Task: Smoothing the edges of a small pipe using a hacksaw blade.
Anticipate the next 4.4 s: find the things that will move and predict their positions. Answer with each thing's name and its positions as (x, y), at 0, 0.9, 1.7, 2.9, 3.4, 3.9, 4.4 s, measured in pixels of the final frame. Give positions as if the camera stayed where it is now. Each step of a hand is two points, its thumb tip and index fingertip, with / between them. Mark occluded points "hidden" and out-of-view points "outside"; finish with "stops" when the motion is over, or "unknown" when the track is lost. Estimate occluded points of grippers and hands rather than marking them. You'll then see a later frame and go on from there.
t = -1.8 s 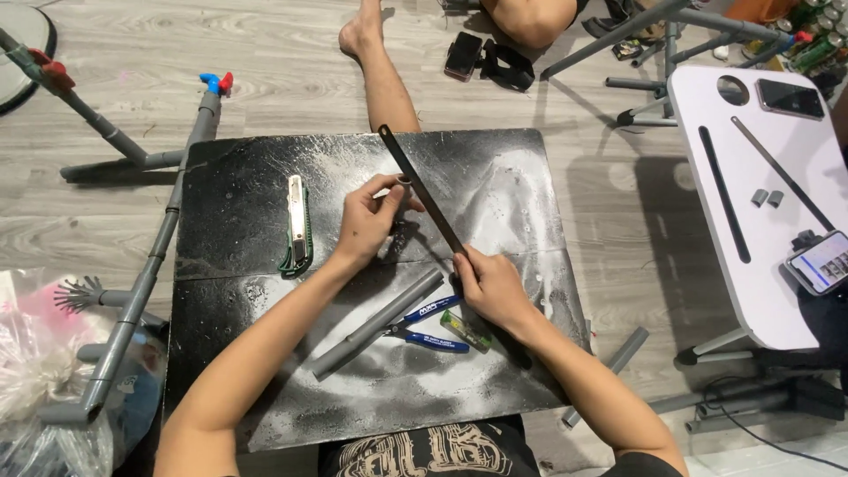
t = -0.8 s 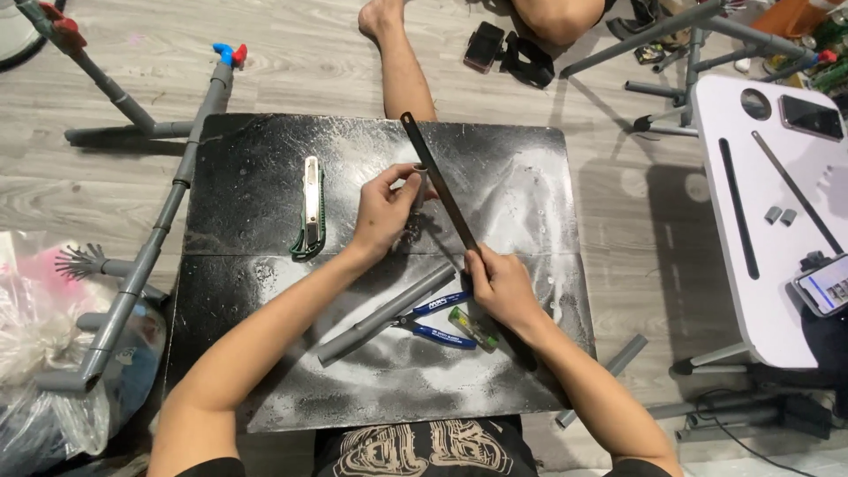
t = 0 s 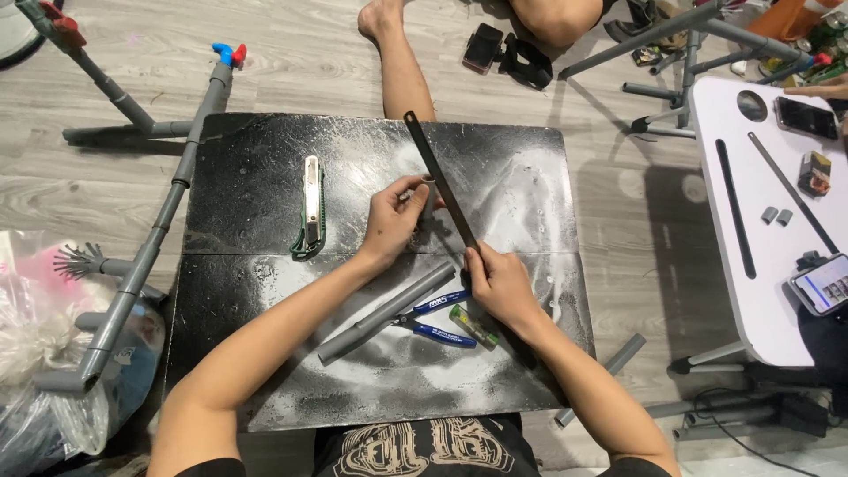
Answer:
short gray pipe piece: (428, 193) (447, 213) (436, 203) (418, 186) (448, 217) stops
left hand: (428, 185)/(437, 179) (457, 211)/(457, 204) (441, 197)/(447, 192) (427, 179)/(430, 169) (456, 217)/(456, 202) (451, 214)/(454, 204) (448, 209)/(455, 198)

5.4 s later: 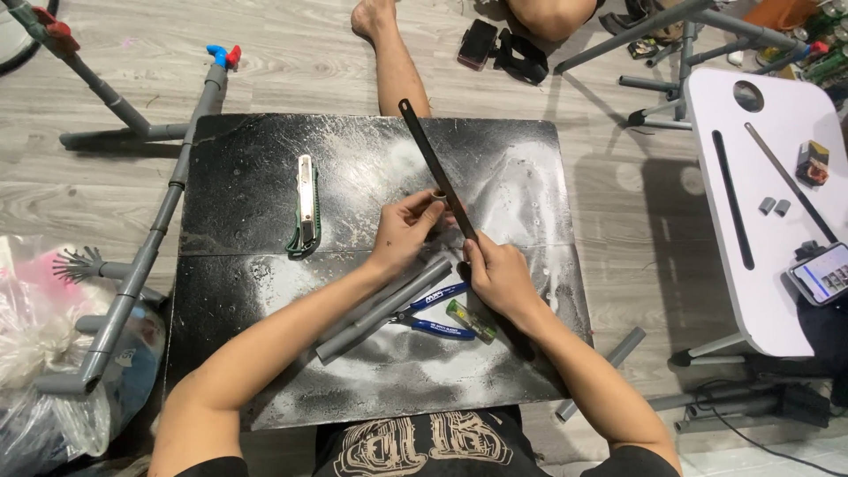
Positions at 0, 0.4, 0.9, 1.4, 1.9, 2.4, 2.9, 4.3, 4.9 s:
short gray pipe piece: (439, 204) (441, 212) (415, 186) (412, 183) (411, 184) (406, 180) (435, 203) (415, 188) (442, 208)
left hand: (445, 202)/(449, 189) (446, 206)/(449, 194) (408, 171)/(418, 158) (410, 173)/(420, 154) (410, 173)/(419, 154) (406, 170)/(414, 156) (443, 203)/(443, 189) (432, 184)/(430, 174) (456, 209)/(453, 199)

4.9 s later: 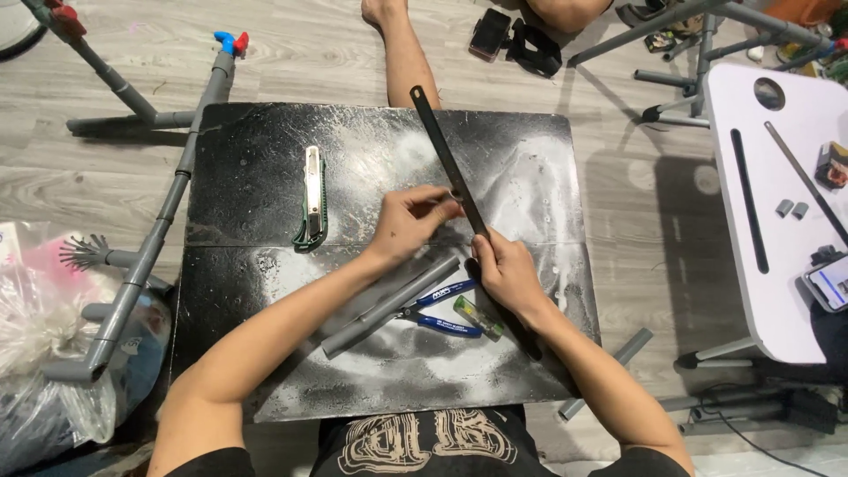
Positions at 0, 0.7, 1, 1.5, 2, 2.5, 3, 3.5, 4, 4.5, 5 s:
dark hacksaw blade: (450, 167) (451, 168) (450, 168) (451, 167) (443, 177) (439, 182) (440, 177) (447, 168) (443, 174) (437, 179) (454, 162)
short gray pipe piece: (452, 201) (451, 201) (452, 201) (449, 204) (427, 181) (407, 166) (418, 172) (443, 195) (422, 176) (411, 169) (454, 197)
left hand: (466, 203)/(463, 193) (456, 199)/(455, 187) (455, 197)/(454, 185) (451, 198)/(455, 189) (429, 170)/(435, 162) (404, 151)/(415, 144) (428, 162)/(434, 151) (450, 186)/(456, 179) (437, 164)/(446, 160) (419, 153)/(431, 152) (464, 196)/(468, 183)

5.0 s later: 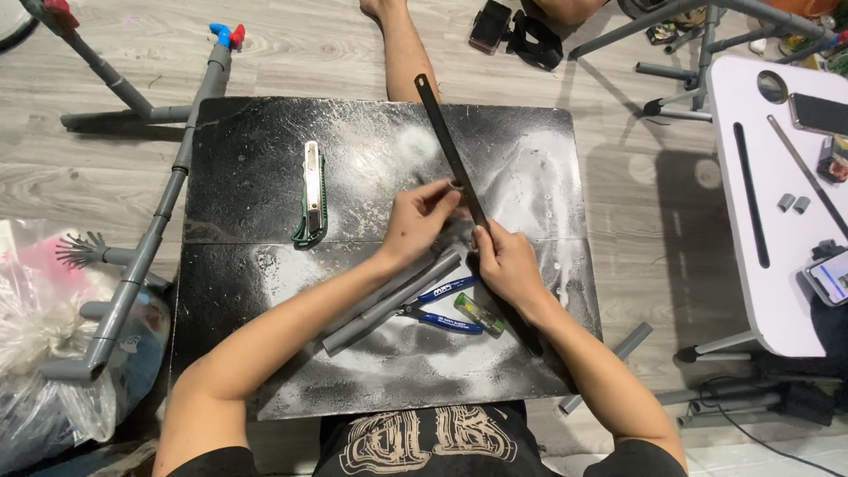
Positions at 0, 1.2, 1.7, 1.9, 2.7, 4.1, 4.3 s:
dark hacksaw blade: (454, 159) (455, 161) (449, 166) (441, 178) (444, 175) (441, 175) (447, 168)
short gray pipe piece: (454, 193) (451, 181) (432, 162) (409, 152) (416, 157) (413, 159) (437, 179)
left hand: (464, 193)/(468, 180) (456, 180)/(454, 165) (435, 159)/(439, 150) (408, 138)/(416, 132) (420, 149)/(424, 138) (418, 143)/(431, 137) (448, 176)/(452, 165)
right hand: (478, 229)/(476, 249) (476, 230)/(477, 249) (473, 235)/(477, 257) (466, 242)/(472, 259) (468, 239)/(474, 259) (473, 239)/(479, 260) (474, 235)/(476, 255)

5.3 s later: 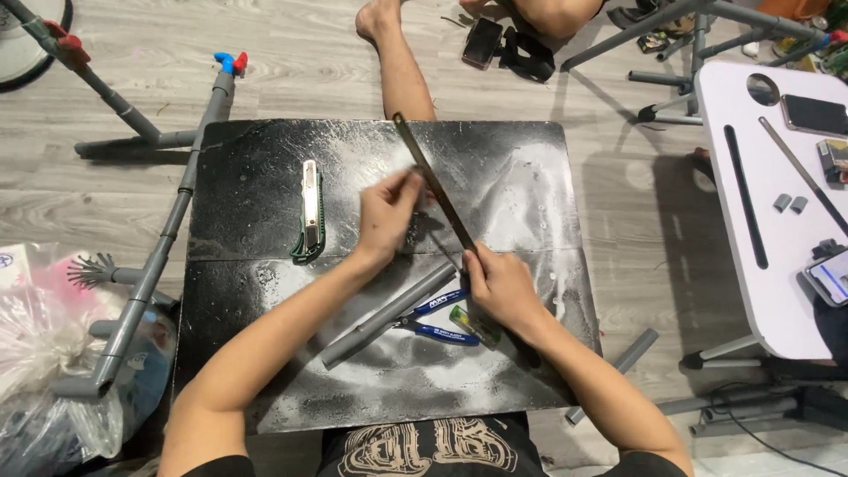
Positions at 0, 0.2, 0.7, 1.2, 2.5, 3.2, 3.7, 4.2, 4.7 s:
dark hacksaw blade: (437, 188) (441, 175) (435, 183) (445, 172) (442, 169) (446, 170) (434, 188) (442, 176) (435, 190)
short gray pipe piece: (416, 182) (450, 219) (414, 182) (442, 206) (447, 210) (450, 212) (414, 186) (447, 213) (413, 183)
left hand: (423, 175)/(434, 173) (460, 217)/(458, 204) (423, 172)/(431, 166) (449, 199)/(457, 198) (455, 209)/(457, 195) (459, 212)/(461, 197) (426, 177)/(436, 173) (455, 213)/(461, 204) (423, 173)/(434, 166)

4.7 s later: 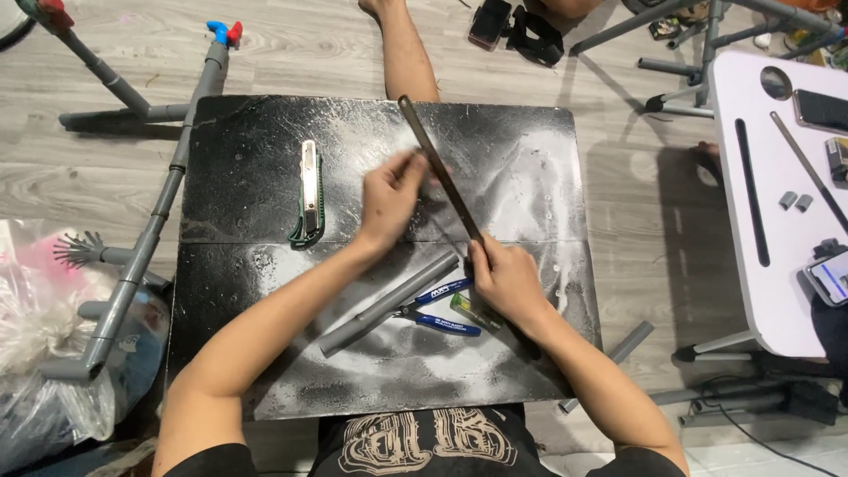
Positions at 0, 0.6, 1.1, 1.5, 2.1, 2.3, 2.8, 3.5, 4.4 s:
dark hacksaw blade: (443, 174) (453, 163) (454, 160) (448, 162) (458, 160) (445, 180) (453, 163) (439, 178) (454, 164)
short gray pipe piece: (421, 166) (449, 182) (450, 178) (438, 172) (451, 189) (415, 155) (455, 197) (416, 165) (464, 207)
left hand: (433, 155)/(444, 149) (455, 181)/(458, 169) (454, 176)/(457, 162) (445, 169)/(451, 159) (459, 189)/(464, 178) (422, 148)/(432, 140) (463, 196)/(464, 181) (427, 156)/(434, 152) (470, 210)/(470, 196)

